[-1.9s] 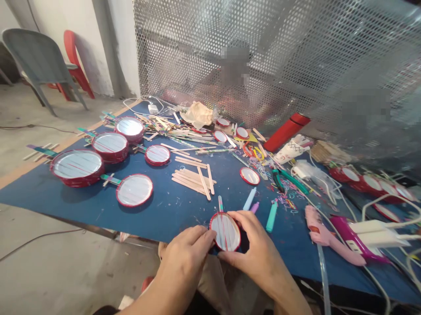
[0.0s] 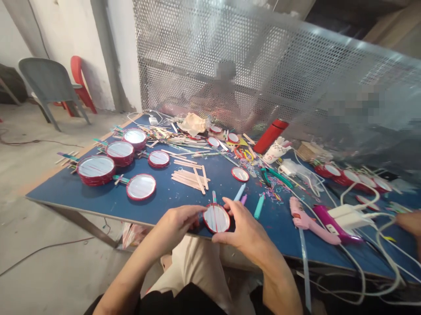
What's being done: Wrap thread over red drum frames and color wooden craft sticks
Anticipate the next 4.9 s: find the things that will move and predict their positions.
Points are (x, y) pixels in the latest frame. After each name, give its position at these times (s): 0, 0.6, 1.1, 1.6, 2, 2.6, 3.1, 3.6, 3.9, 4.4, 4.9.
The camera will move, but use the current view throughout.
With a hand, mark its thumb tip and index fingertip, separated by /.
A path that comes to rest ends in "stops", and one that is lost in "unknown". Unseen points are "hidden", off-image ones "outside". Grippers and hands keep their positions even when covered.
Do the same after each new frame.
red drum frame with teal stick handle: (216, 219) (215, 220) (203, 224) (214, 220) (218, 216) stops
short wooden stick piece: hidden hidden hidden hidden hidden hidden hidden hidden (203, 199) (201, 219) (201, 208)
left hand: (197, 214)/(208, 212) (192, 213)/(194, 208) (196, 206)/(196, 202) (194, 204)/(190, 197) (190, 211)/(192, 209) (195, 221)/(193, 225) (194, 223)/(193, 228) (195, 221)/(195, 225) (196, 213)/(195, 206) (200, 219)/(199, 224) (198, 207)/(195, 214)
right hand: (218, 224)/(222, 200) (213, 227)/(219, 199) (198, 230)/(220, 201) (208, 224)/(224, 194) (223, 216)/(223, 201) (231, 179)/(235, 174) (227, 180)/(231, 176) (231, 175)/(235, 173) (213, 195)/(207, 197) (205, 221)/(201, 221) (311, 254)/(298, 236)

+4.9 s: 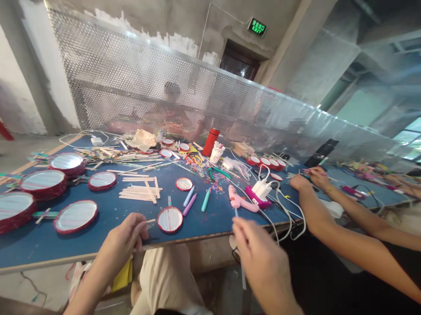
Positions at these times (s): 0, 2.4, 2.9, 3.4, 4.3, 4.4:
pink hot glue gun: (241, 201) (181, 245) hidden hidden (238, 206) (237, 206)
right hand: (233, 228)/(226, 218) (180, 259)/(182, 262) unknown

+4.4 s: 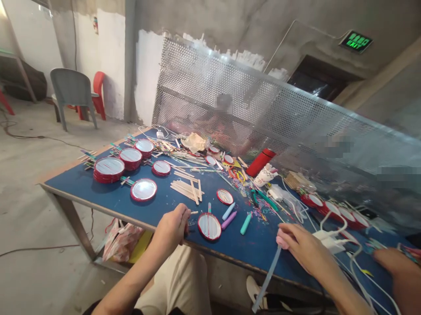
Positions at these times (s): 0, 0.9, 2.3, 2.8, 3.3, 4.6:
red drum frame with teal stick handle: (209, 227) (208, 225) (198, 249) (194, 250) stops

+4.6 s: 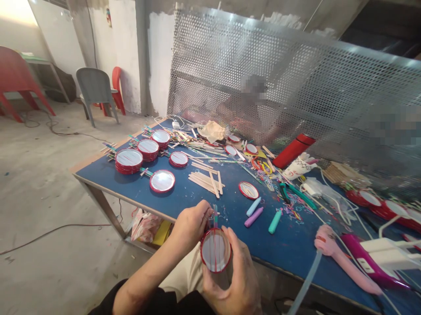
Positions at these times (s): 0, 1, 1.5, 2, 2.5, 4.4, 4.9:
red drum frame with teal stick handle: (216, 250) (215, 251) (215, 252) (217, 251) (222, 196) (160, 180) (160, 180)
short wooden stick piece: (215, 214) (215, 214) (215, 215) (216, 215) (216, 160) (135, 176) hidden
left hand: (208, 208)/(206, 218) (209, 209)/(206, 218) (209, 208)/(207, 218) (208, 206)/(209, 215) (207, 219)/(208, 225) (217, 231)/(222, 223) (206, 211)/(196, 229)
right hand: (209, 254)/(230, 228) (209, 256)/(230, 229) (209, 256)/(230, 230) (209, 256)/(231, 231) (214, 201)/(233, 174) (167, 188)/(156, 172) unknown

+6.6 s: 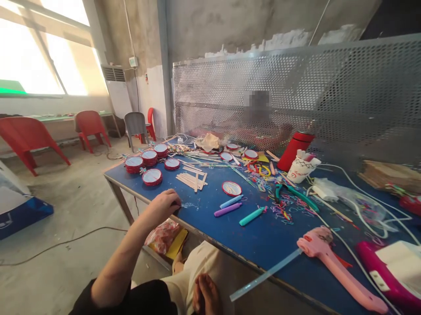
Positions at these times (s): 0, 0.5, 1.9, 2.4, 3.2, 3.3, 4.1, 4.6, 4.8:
left hand: (176, 205)/(180, 207) (179, 202)/(180, 206) (182, 198)/(181, 198) (183, 197)/(183, 199) (185, 204)/(188, 206) (185, 205)/(188, 206) (184, 206)/(186, 207) (184, 206)/(186, 207) (183, 198)/(184, 202)
right hand: (201, 275)/(197, 287) (203, 272)/(200, 284) (184, 202)/(187, 204) (200, 198)/(201, 205) (203, 207)/(197, 209) (204, 207)/(198, 209) (205, 204)/(202, 202) (202, 208)/(196, 210) (198, 204)/(195, 205)

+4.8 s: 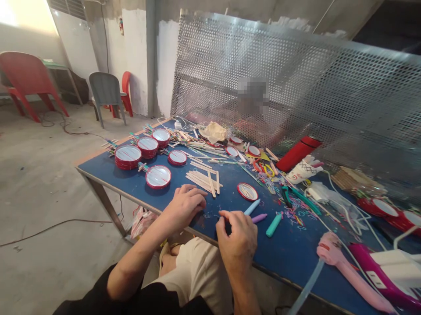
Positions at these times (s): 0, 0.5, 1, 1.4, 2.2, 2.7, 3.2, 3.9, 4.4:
left hand: (201, 205)/(204, 210) (196, 195)/(200, 199) (196, 195)/(200, 199) (197, 197)/(200, 200) (199, 202)/(202, 208) (199, 202)/(202, 209) (199, 203)/(203, 209) (201, 205)/(209, 198) (192, 187)/(190, 176)
right hand: (224, 215)/(218, 215) (211, 214)/(207, 219) (215, 213)/(212, 218) (228, 210)/(226, 216) (219, 209)/(216, 215) (217, 212)/(212, 216) (215, 213)/(211, 217) (218, 209)/(216, 216) (239, 297)/(232, 309)

